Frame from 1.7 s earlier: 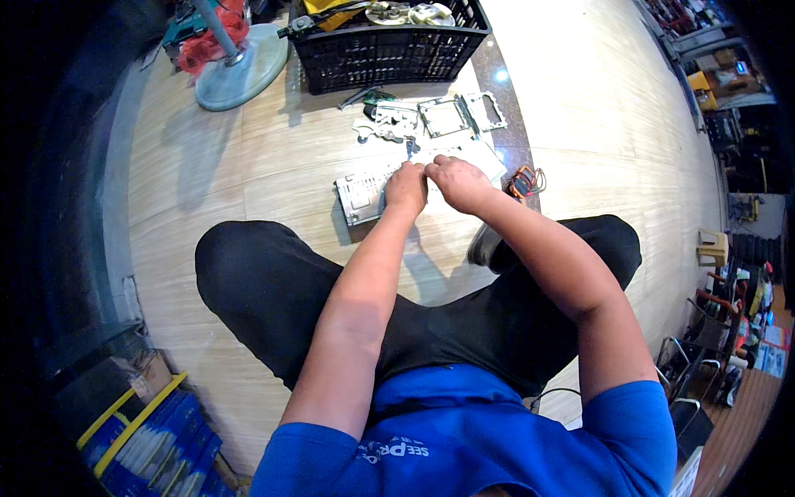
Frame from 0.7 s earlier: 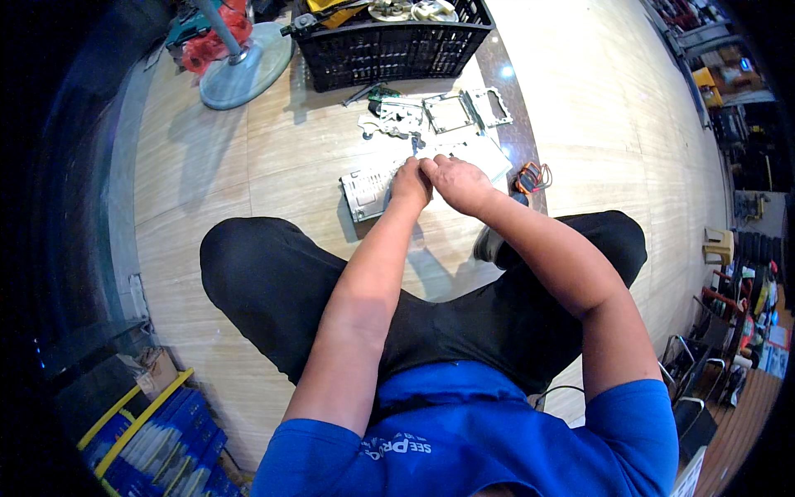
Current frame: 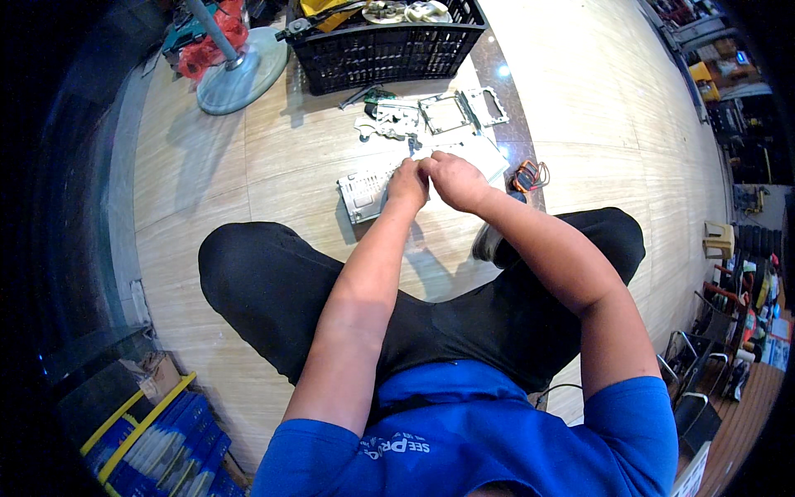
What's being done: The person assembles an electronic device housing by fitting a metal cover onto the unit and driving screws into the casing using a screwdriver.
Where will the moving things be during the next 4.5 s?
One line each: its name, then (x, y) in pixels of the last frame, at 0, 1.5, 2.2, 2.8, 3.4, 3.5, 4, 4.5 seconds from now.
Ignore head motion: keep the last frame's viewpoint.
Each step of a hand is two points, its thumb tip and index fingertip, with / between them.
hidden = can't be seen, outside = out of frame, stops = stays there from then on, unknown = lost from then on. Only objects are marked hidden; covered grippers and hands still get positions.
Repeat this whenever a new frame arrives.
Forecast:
small screwdriver with dark handle: hidden hidden hidden hidden hidden hidden (427, 136) (431, 118)
right hand: (433, 174)/(426, 164) (441, 173)/(429, 161) (440, 171)/(433, 152) (427, 174)/(427, 164) (428, 175)/(428, 170) (426, 173)/(427, 169) (437, 155)/(436, 149) (436, 126)/(440, 124)

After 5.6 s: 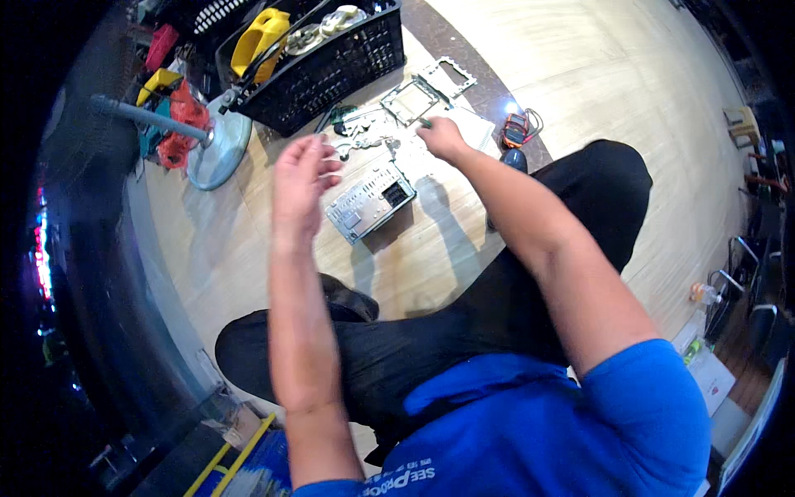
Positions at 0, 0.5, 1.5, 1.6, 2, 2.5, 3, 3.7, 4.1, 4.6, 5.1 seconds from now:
small screwdriver with dark handle: (425, 123) (443, 173) (338, 195) (331, 207) (324, 211) (327, 209) (327, 212) (328, 210) (328, 211) stops
left hand: (316, 136)/(324, 136) (319, 230)/(310, 213) (350, 255)/(333, 219) (350, 261)/(338, 221) (350, 266)/(342, 220) (354, 254)/(345, 221) (355, 260)/(346, 220) (356, 245)/(347, 220) (354, 248)/(348, 220) (356, 251)/(348, 221) (334, 240)/(336, 223)
right hand: (416, 129)/(424, 132) (437, 178)/(439, 180) (338, 192)/(339, 185) (332, 204)/(330, 198) (325, 209)/(326, 201) (329, 207)/(327, 198) (328, 209)/(328, 200) (337, 204)/(335, 200) (335, 205)/(340, 199) (324, 209)/(335, 199) (330, 207)/(328, 199)

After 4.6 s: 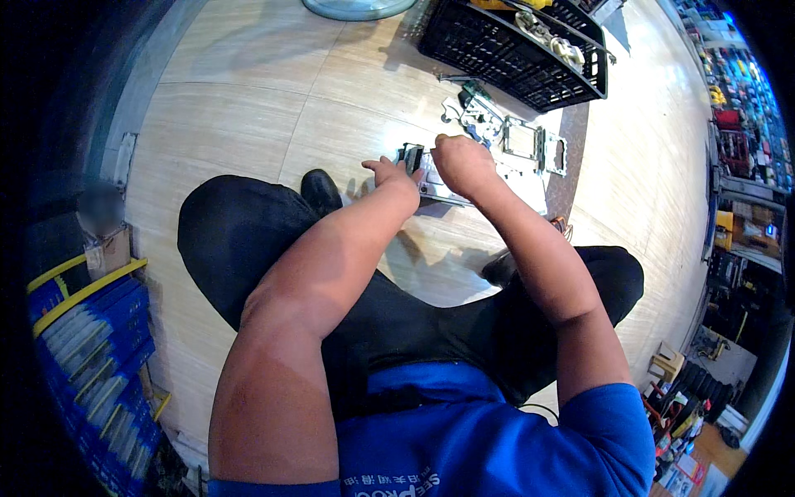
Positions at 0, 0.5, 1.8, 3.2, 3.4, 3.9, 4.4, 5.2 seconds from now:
small screwdriver with dark handle: (431, 149) (426, 147) (449, 132) (439, 151) (435, 150) hidden hidden (433, 144)
left hand: (403, 199)/(415, 169) (401, 173)/(410, 161) (418, 159)/(415, 132) (419, 154)/(420, 142) (420, 154)/(419, 142) (416, 147)/(419, 145) (423, 143)/(422, 140) (423, 146)/(426, 144)
right hand: (436, 148)/(448, 151) (441, 151)/(443, 144) (449, 127)/(455, 124) (451, 152)/(452, 154) (443, 155)/(449, 159) (428, 156)/(427, 144) (429, 150)/(431, 142) (442, 146)/(445, 142)

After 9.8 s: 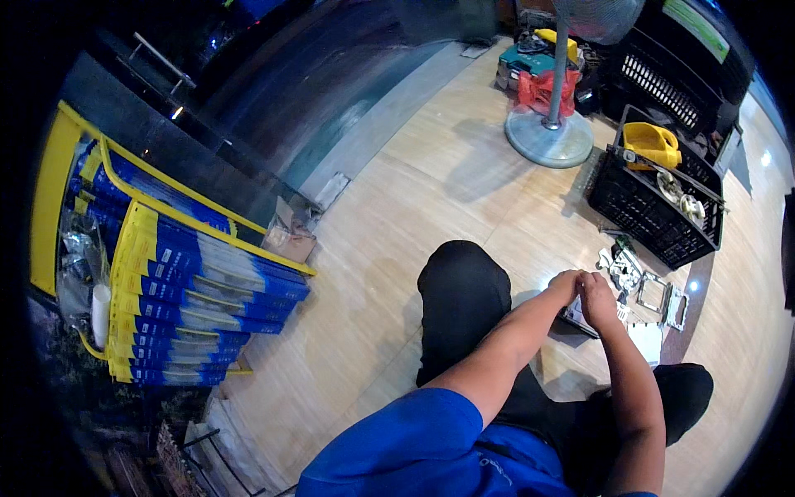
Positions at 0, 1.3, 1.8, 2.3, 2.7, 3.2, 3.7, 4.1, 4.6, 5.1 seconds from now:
small screwdriver with dark handle: hidden (582, 276) (587, 282) (584, 284) (582, 286) (579, 283) (604, 268) (625, 255) (634, 277) (639, 295)
left hand: (581, 275)/(582, 276) (575, 280)/(576, 280) (572, 285)/(572, 280) (572, 285)/(573, 279) (571, 284)/(573, 279) (576, 281)/(576, 282) (575, 280)/(575, 278) (602, 260)/(597, 259) (633, 273)/(634, 280) (638, 287)/(638, 295)
right hand: (584, 283)/(581, 274) (588, 284)/(589, 275) (597, 286)/(595, 280) (594, 285)/(594, 285) (589, 288)/(590, 287) (588, 290)/(588, 283) (587, 287)/(587, 280) (630, 264)/(627, 258) (638, 274)/(637, 268) (641, 295)/(642, 292)

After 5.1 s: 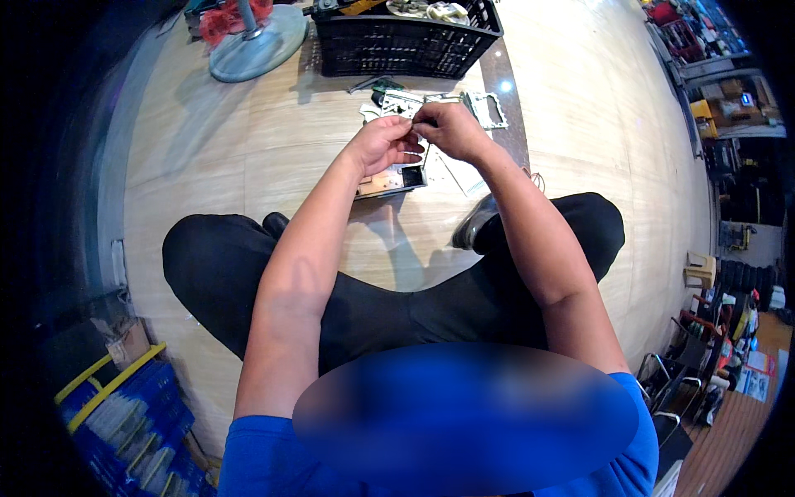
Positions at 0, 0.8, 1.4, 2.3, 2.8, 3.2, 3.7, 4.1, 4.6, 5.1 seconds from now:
small screwdriver with dark handle: (414, 125) (450, 174) (443, 171) (395, 165) (359, 189) (358, 188) (354, 192) hidden hidden hidden
left hand: (410, 119)/(415, 126) (350, 162)/(332, 139) (356, 188)/(335, 161) (339, 165)/(333, 166) (354, 195)/(346, 190) (354, 195)/(345, 190) (354, 194)/(345, 189) (353, 186)/(346, 186) (349, 185)/(346, 186) (350, 196)/(346, 184)
right hand: (417, 124)/(418, 121) (451, 183)/(452, 185) (440, 178)/(442, 179) (401, 156)/(410, 151) (369, 189)/(373, 184) (367, 188)/(372, 185) (363, 191)/(370, 188) (357, 192)/(355, 186) (346, 195)/(345, 187) (341, 195)/(343, 185)

